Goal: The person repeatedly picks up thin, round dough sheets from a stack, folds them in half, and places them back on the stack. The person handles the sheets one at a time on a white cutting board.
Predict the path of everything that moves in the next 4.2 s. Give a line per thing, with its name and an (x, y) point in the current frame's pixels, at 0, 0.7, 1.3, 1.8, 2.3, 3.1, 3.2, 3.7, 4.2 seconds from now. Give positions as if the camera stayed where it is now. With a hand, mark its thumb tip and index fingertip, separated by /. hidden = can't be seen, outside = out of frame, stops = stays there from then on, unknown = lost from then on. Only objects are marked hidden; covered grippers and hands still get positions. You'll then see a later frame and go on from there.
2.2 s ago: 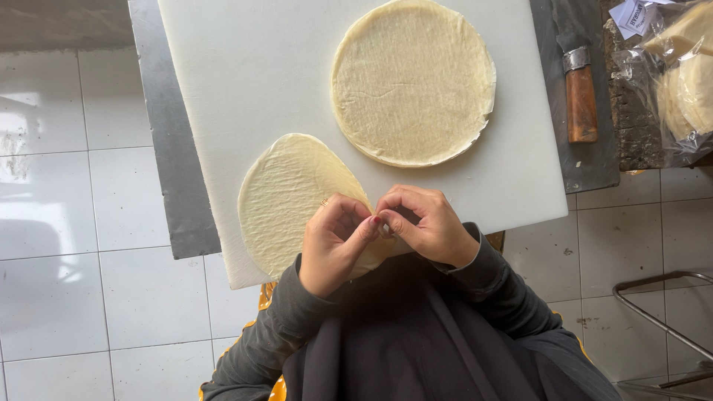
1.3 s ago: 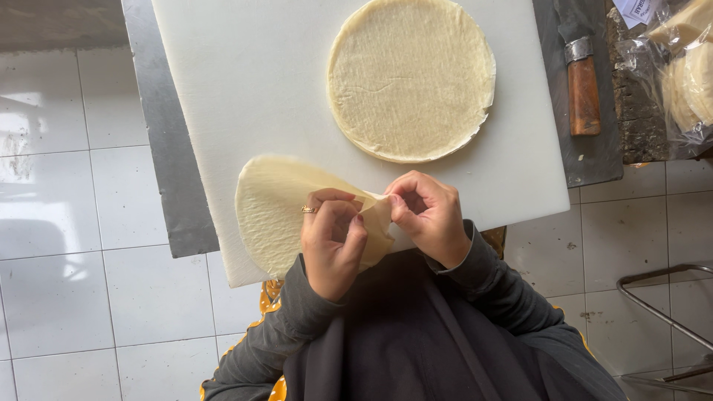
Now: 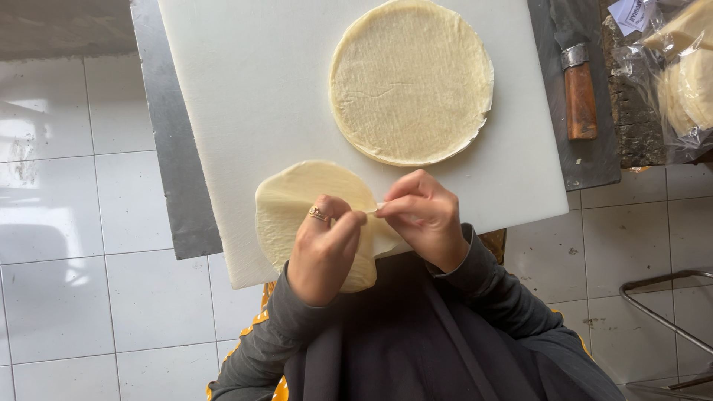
thin round dough sheet: (323, 217) (354, 227) (363, 225) (374, 225) (383, 241) (412, 238) (420, 234) (429, 229) (467, 200)
thin round dough sheet: (301, 217) (319, 217) (337, 211) (355, 222) (357, 234) (370, 239) (371, 238) (359, 240) (313, 219)
left hand: (356, 221)/(361, 213) (342, 212)/(356, 197) (374, 226)/(344, 216) (337, 221)/(335, 209) (379, 230)/(366, 220) (371, 219)/(367, 214) (359, 216)/(355, 213) (326, 213)/(328, 209) (235, 206)/(248, 205)
right hand: (378, 209)/(379, 206) (387, 206)/(382, 194) (385, 220)/(389, 185) (406, 207)/(405, 180) (392, 219)/(393, 203) (423, 207)/(421, 201) (435, 199)/(431, 196) (469, 187)/(458, 184) (543, 181)/(529, 179)

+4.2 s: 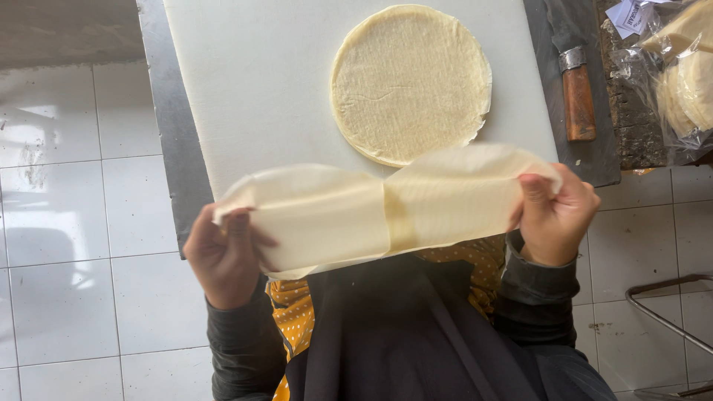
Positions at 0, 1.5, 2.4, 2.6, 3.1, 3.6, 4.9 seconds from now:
thin round dough sheet: (462, 198) (414, 97) (407, 92) stops
thin round dough sheet: (312, 221) (292, 235) (292, 235) (292, 235) (308, 242) (352, 253) (460, 243)
left hand: (235, 208)/(248, 206) (357, 51)/(349, 24) (343, 79)/(312, 45) (307, 175)/(294, 128) (308, 202)/(301, 185) (352, 252)/(343, 212) (403, 195)/(412, 186)
right hand: (535, 178)/(523, 178) (465, 59)/(477, 12) (462, 60)/(473, 25) (463, 53)/(471, 30) (335, 235)/(324, 178) (382, 224)/(375, 211) (491, 182)/(484, 171)

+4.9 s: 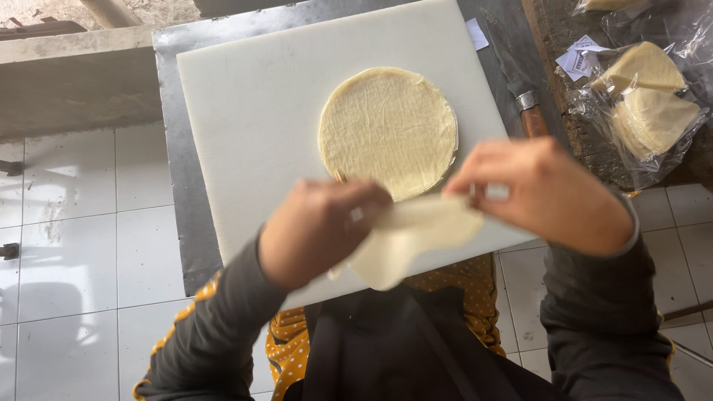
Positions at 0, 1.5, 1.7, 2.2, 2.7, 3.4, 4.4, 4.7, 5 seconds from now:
thin round dough sheet: (403, 232) (394, 109) (396, 109) (393, 80) stops
wooden-handled knife: (524, 96) (524, 96) (524, 96) (524, 96) (524, 105) (509, 96) (402, 149) stops
white cutting board: (345, 150) (345, 150) (345, 150) (345, 150) (345, 150) (354, 145) (353, 138) stops
left hand: (379, 211)/(385, 202) (341, 157)/(341, 149) (302, 123)/(300, 109) (368, 188)/(360, 128) (422, 188)/(424, 130) (367, 101)/(352, 63) (287, 59)/(286, 62) stops
right hand: (455, 197)/(448, 187) (447, 169)/(442, 163) (452, 166)/(440, 158) (399, 164)/(409, 99) (517, 145)/(529, 112) (502, 138)/(518, 99) (405, 184)/(413, 138) stops

